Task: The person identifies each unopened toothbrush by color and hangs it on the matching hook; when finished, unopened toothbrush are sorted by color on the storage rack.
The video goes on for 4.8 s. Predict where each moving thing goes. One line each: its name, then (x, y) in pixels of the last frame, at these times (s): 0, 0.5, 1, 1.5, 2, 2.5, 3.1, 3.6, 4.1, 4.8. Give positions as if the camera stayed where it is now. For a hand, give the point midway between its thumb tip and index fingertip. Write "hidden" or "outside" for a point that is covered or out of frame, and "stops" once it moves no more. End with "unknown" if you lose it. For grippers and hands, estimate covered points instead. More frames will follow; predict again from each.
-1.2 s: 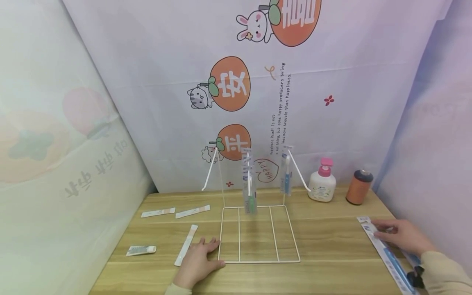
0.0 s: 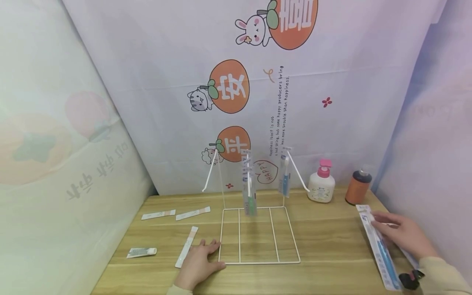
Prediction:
packaged blue toothbrush: (378, 247) (349, 229) (325, 230) (313, 226) (301, 207) (290, 190) (288, 183) stops
right hand: (377, 217) (353, 201) (334, 206) (322, 206) (309, 193) (301, 176) (298, 171) (298, 171) (299, 171) (309, 177)

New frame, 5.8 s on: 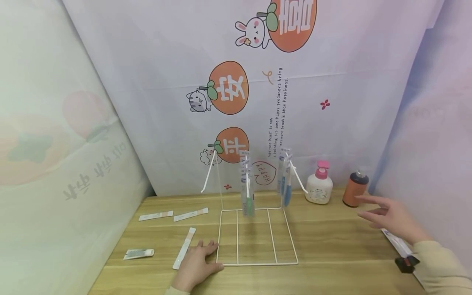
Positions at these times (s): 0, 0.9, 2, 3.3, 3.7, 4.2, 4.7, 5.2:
packaged blue toothbrush: (404, 250) (404, 250) (403, 252) (343, 229) (331, 232) (314, 223) (302, 204) (294, 193)
right hand: (363, 205) (391, 229) (389, 227) (332, 207) (323, 213) (311, 207) (303, 194) (299, 183)

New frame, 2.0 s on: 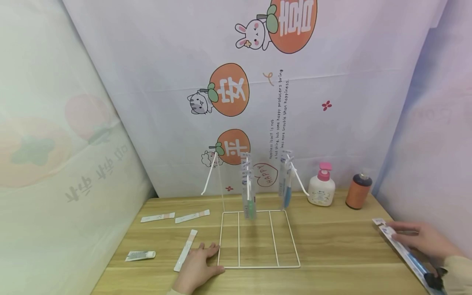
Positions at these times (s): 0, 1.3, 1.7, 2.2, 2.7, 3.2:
packaged blue toothbrush: (406, 256) (334, 234) (322, 237) (308, 227) (299, 207) (291, 196)
right hand: (394, 230) (333, 209) (324, 215) (312, 210) (304, 196) (300, 185)

